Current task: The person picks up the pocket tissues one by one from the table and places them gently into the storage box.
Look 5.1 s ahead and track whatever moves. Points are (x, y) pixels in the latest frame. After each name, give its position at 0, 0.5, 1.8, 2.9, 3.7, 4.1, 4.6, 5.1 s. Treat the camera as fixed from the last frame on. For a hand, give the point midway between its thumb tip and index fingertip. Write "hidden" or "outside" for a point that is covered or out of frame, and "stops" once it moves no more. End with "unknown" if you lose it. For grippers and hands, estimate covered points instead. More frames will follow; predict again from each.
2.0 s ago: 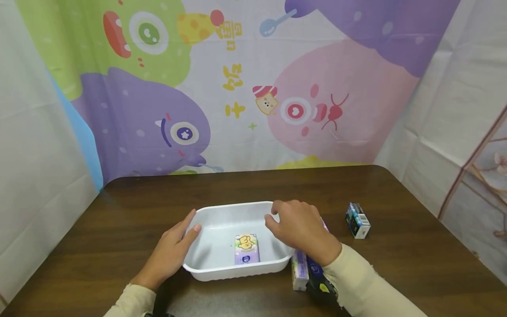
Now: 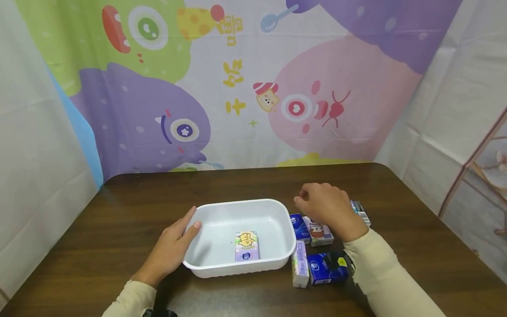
right hand: (294, 197) (298, 201) (303, 212) (306, 217) (304, 215) (305, 214) (306, 216) (306, 221)

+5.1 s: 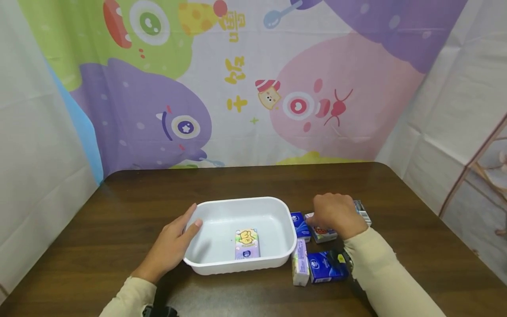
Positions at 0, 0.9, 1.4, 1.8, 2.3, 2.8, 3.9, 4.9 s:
purple tissue pack with cartoon cat: (322, 230) (322, 230) (321, 228) (320, 225) (318, 223) (314, 220) (306, 215) (299, 215)
right hand: (307, 219) (308, 219) (309, 217) (309, 214) (308, 213) (305, 207) (298, 203) (293, 203)

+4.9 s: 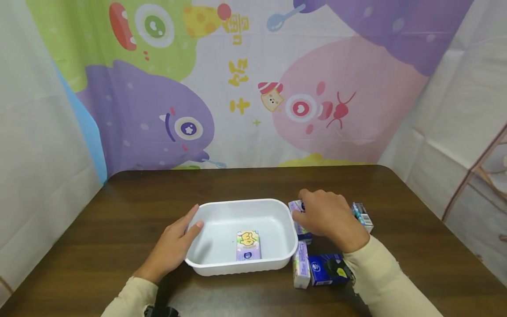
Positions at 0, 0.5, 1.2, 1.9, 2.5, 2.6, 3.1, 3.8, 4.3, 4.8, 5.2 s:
purple tissue pack with cartoon cat: (300, 217) (299, 216) (296, 214) (288, 211) (281, 210) (281, 209) (278, 212) (273, 218) (269, 224) (266, 232) (268, 239)
right hand: (295, 205) (293, 202) (290, 201) (281, 200) (274, 202) (272, 202) (269, 203) (263, 211) (259, 218) (258, 224) (264, 230)

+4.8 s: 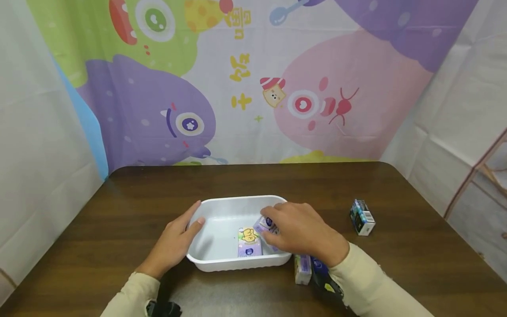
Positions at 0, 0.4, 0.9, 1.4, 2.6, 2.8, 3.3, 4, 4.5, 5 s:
purple tissue pack with cartoon cat: (268, 229) (269, 236) (271, 240) stops
right hand: (259, 221) (265, 227) (269, 228) (272, 228) (270, 214) (274, 210) (279, 208) (286, 210) (292, 208) (300, 203)

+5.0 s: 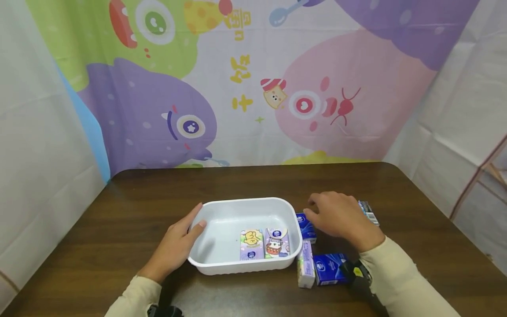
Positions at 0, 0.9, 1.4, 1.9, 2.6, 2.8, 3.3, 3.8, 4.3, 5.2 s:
black and teal tissue pack: (368, 213) (368, 213) (368, 213) (368, 213) (362, 232) (362, 233) (347, 228) stops
right hand: (302, 205) (315, 202) (331, 199) (339, 200) (347, 206) (344, 207) (333, 204) (332, 204) (332, 208) (333, 214)

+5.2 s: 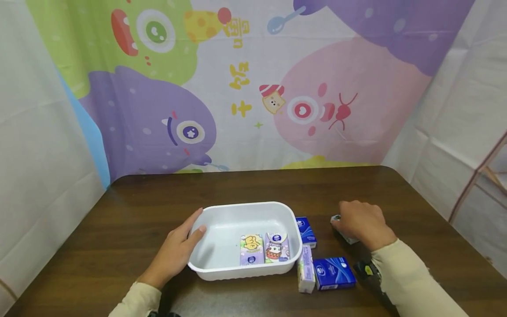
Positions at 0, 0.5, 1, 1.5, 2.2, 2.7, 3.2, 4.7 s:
black and teal tissue pack: (345, 231) (343, 230) (339, 229) (334, 224) (323, 221) (319, 218) (315, 216) (309, 215)
right hand: (332, 217) (331, 217) (329, 215) (323, 210) (315, 205) (313, 204) (310, 203) (303, 201)

